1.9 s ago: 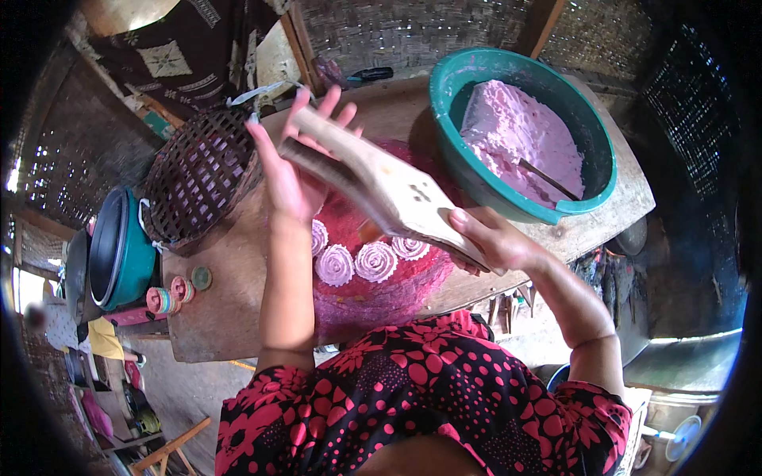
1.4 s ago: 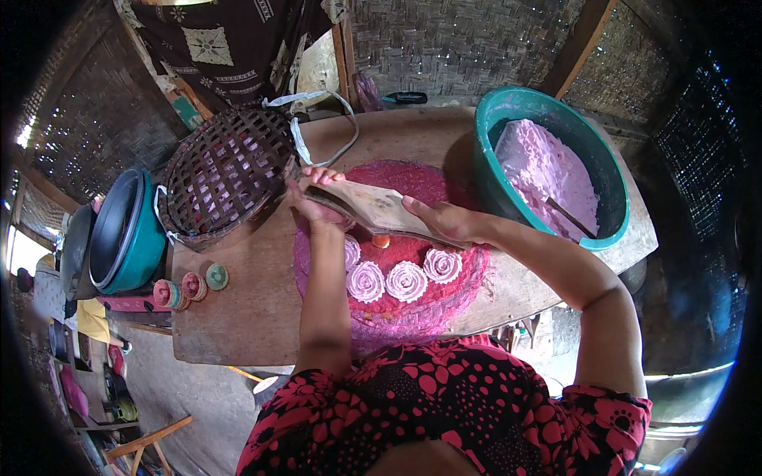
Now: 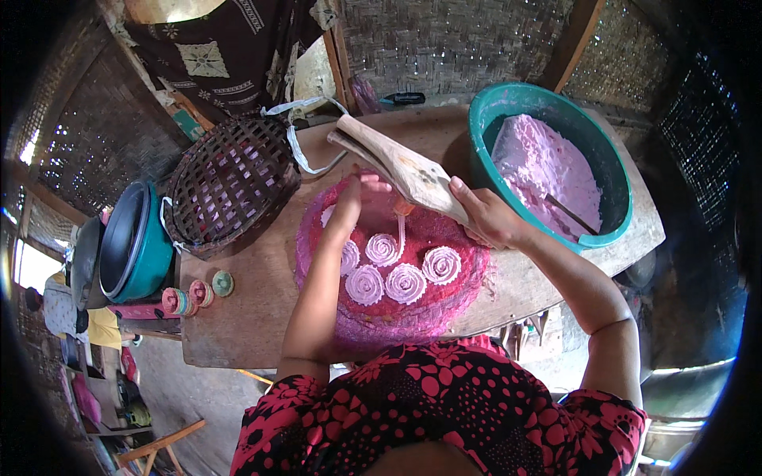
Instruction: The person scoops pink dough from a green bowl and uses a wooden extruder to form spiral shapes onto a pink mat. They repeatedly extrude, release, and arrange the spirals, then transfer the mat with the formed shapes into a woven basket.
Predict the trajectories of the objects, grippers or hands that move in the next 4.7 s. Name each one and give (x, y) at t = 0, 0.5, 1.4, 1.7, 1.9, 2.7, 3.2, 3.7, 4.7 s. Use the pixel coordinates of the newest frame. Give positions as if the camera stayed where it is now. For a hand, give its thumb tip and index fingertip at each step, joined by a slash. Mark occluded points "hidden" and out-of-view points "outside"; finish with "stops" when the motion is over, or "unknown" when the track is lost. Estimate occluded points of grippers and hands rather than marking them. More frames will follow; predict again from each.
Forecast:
wooden press handle with white plunger: (419, 178) (411, 169) (441, 183) (449, 188) (394, 208) (413, 344) (528, 107) (446, 129) (293, 190)
wooden press handle with brass barrel: (402, 202) (391, 189) (413, 199) (420, 206) (345, 236) (447, 291) (387, 124) (414, 93) (384, 101)
long dough spatula: (569, 213) (569, 213) (569, 213) (569, 213) (569, 213) (569, 213) (569, 213) (574, 177) (534, 87)
left hand: (348, 163)/(377, 176) (361, 184)/(372, 186) (361, 253)/(361, 245) (372, 231)/(363, 215) (392, 249)/(391, 214) (442, 292)/(444, 262) (390, 143)/(396, 110) (433, 104)/(423, 78) (405, 109)/(398, 94)
right hand: (452, 181)/(457, 229) (445, 174)/(437, 219) (476, 198)/(450, 231) (483, 198)/(456, 236) (462, 224)/(451, 245) (422, 347)/(379, 318) (624, 91)/(616, 84) (590, 193)/(585, 187) (558, 166)/(546, 109)

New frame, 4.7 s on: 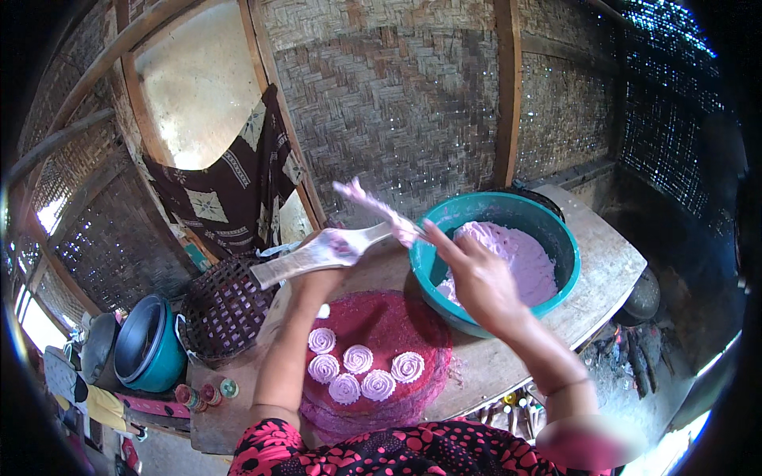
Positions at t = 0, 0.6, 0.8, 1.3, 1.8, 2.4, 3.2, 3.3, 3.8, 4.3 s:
wooden press handle with white plunger: (276, 315) (283, 305) (279, 301) (278, 267) (343, 310) (443, 299) (453, 290) (503, 279) (564, 298) (567, 281)
wooden press handle with brass barrel: (333, 248) (345, 239) (339, 235) (372, 269) (280, 229) (354, 341) (399, 331) (464, 319) (539, 281) (524, 297)
long dough spatula: (399, 224) (391, 256) (384, 277) (410, 279) (513, 297) (492, 295) stops
round pink mesh mat: (371, 355) (371, 355) (371, 355) (371, 355) (371, 355) (371, 355) (371, 355) (371, 355) (372, 364) (357, 365)
left hand: (349, 251)/(343, 240) (353, 237)/(344, 231) (350, 236)/(341, 232) (376, 268)/(365, 256) (295, 236)/(293, 237) (383, 346)/(381, 319) (356, 364)/(351, 332) (336, 366)/(325, 344) (371, 431)/(371, 415) (288, 394)/(298, 390)
right hand: (455, 267)/(427, 230) (420, 295)/(412, 264) (421, 310)/(412, 286) (440, 298)/(413, 271) (452, 303)/(438, 288) (428, 331)/(433, 266) (475, 362)/(412, 354) (509, 359)/(440, 345) (563, 337)/(499, 311) (544, 357)/(487, 355)

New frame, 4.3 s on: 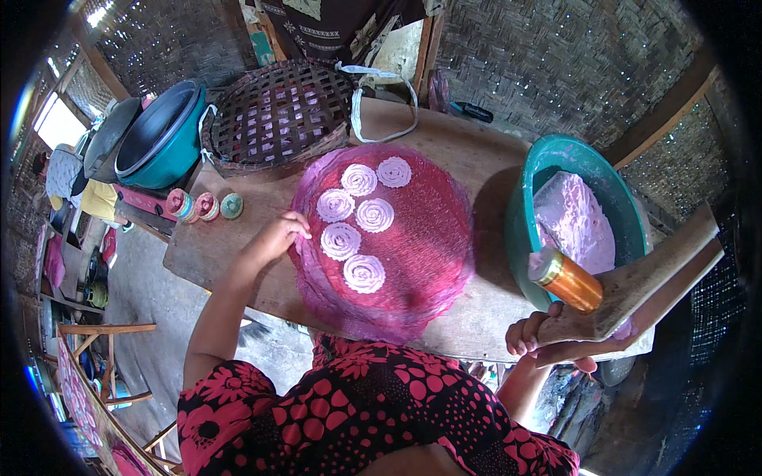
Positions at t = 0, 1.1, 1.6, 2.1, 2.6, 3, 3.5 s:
wooden press handle with white plunger: (637, 327) (440, 230) (448, 225) (448, 221) (440, 218) (445, 223) (446, 220)
wooden press handle with brass barrel: (598, 303) (416, 253) (424, 249) (421, 241) (411, 236) (417, 238) (417, 233)
left hand: (295, 236)/(309, 237) (347, 156)/(375, 158) (344, 139)/(375, 140) (357, 128)/(379, 135) (374, 225)/(381, 229) (382, 261)/(381, 255) (377, 267)/(378, 260)
right hand: (567, 371)/(530, 328) (468, 246)/(453, 285) (474, 244)/(465, 292) (477, 247)/(469, 292) (468, 250)/(448, 286) stops

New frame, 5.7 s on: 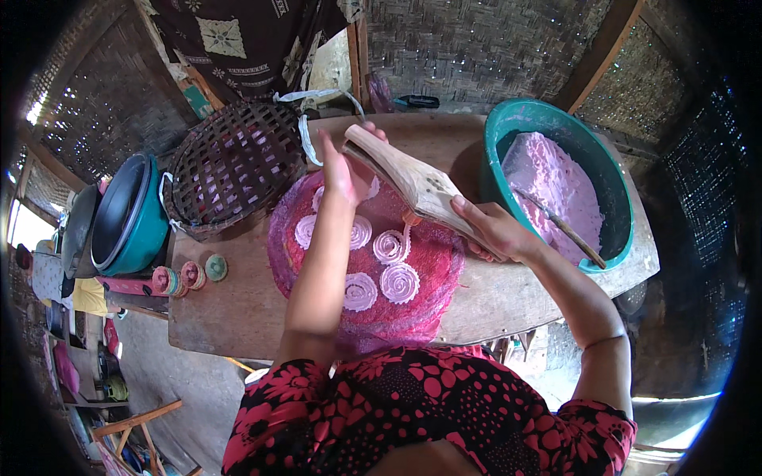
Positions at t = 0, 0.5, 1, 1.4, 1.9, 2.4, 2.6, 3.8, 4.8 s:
wooden press handle with white plunger: (426, 187) (434, 179) (445, 171) (453, 177) (389, 227) (408, 341) (380, 295) (432, 162) (459, 78)
wooden press handle with brass barrel: (412, 214) (413, 200) (421, 189) (424, 194) (334, 265) (468, 317) (442, 287) (330, 70) (532, 146)
long dough spatula: (564, 227) (564, 227) (564, 227) (564, 227) (564, 227) (564, 227) (564, 227) (554, 170) (605, 211)
left hand: (320, 135)/(361, 141) (378, 181)/(397, 194) (367, 218)/(373, 213) (376, 243)/(373, 235) (398, 254)/(405, 220) (436, 287)/(416, 304) (436, 270)/(422, 265) (330, 63)/(340, 73) (551, 138)/(540, 123)
right hand: (456, 197)/(465, 243) (462, 193)/(457, 235) (477, 191)/(462, 232) (486, 201)/(462, 236) (457, 236)/(461, 234) (440, 343)/(411, 301) (398, 309)/(383, 266) (570, 182)/(558, 174) (637, 236)/(619, 233)

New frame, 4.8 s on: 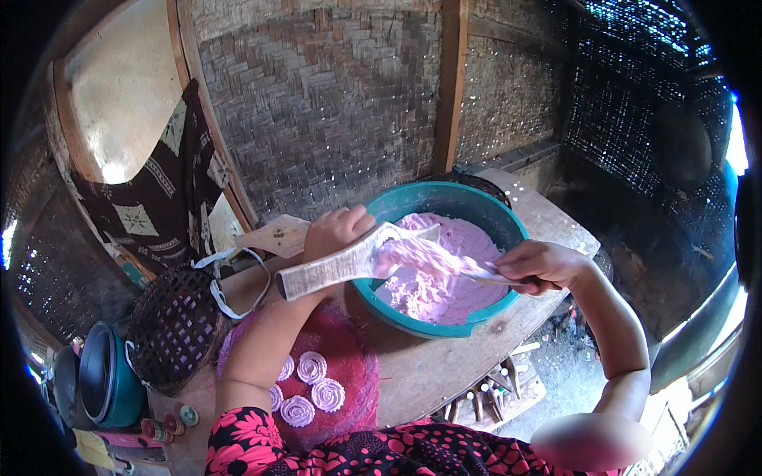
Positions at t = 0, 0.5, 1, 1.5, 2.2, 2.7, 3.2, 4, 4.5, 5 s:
wooden press handle with white plunger: (281, 236) (265, 262) (257, 275) (258, 270) (380, 331) (346, 324) (347, 316) (309, 277) (303, 284) (285, 289)
wooden press handle with brass barrel: (363, 257) (358, 253) (330, 215) (335, 211) (247, 280) (305, 363) (314, 366) (292, 308) (292, 318) (282, 314)
long dough spatula: (462, 269) (416, 268) (388, 266) (395, 256) (455, 285) stops
left hand: (378, 241)/(362, 235) (375, 261)/(355, 242) (352, 212)/(343, 202) (347, 214)/(334, 202) (268, 277)/(267, 273) (334, 379)/(334, 358) (330, 403)/(331, 352) (241, 247)/(258, 225) (228, 266)/(247, 250) (223, 286)/(233, 272)
right hand: (502, 272)/(489, 277) (450, 291)/(431, 262) (418, 290)/(407, 264) (431, 286)/(423, 263) (404, 292)/(344, 313) (352, 398)/(338, 287) (386, 358)/(358, 378) (341, 292)/(334, 328) (324, 283)/(330, 327) (298, 285)/(323, 317)

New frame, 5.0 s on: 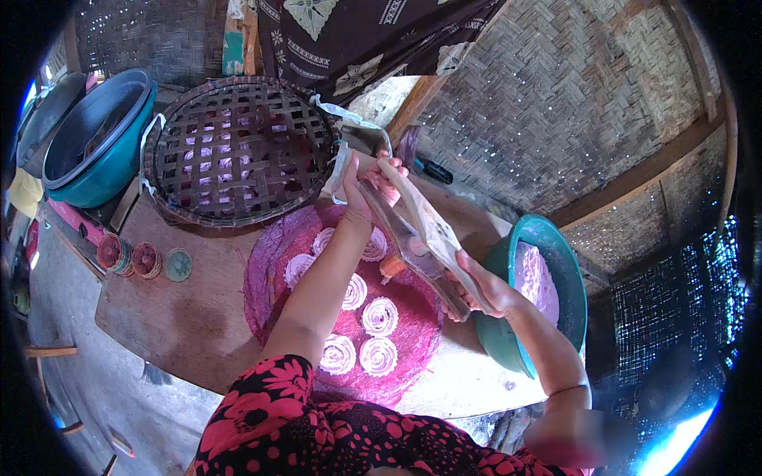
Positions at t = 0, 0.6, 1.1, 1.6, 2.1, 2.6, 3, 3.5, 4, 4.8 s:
wooden press handle with white plunger: (436, 231) (444, 230) (470, 239) (470, 241) (484, 235) (492, 241) (498, 259) (449, 263) (453, 265) (469, 253)
wooden press handle with brass barrel: (408, 250) (416, 246) (441, 254) (441, 253) (453, 246) (460, 251) (461, 275) (428, 283) (430, 280) (444, 259)
left hand: (353, 158)/(382, 157) (354, 137)/(393, 146) (399, 144)/(430, 154) (397, 240)/(396, 238) (377, 251)/(374, 252) (388, 269)/(380, 262) (417, 124)/(469, 150) (386, 172)/(408, 184) (388, 165)/(411, 178) (402, 220)/(405, 237)
right hand: (468, 249)/(441, 284) (476, 253)/(450, 285) (491, 278)/(467, 296) (485, 281)/(465, 300) (496, 273)/(469, 293) (506, 281)/(475, 301) (517, 288)/(474, 312) (474, 281)/(460, 323) (477, 286)/(464, 328) (481, 283)/(454, 310)

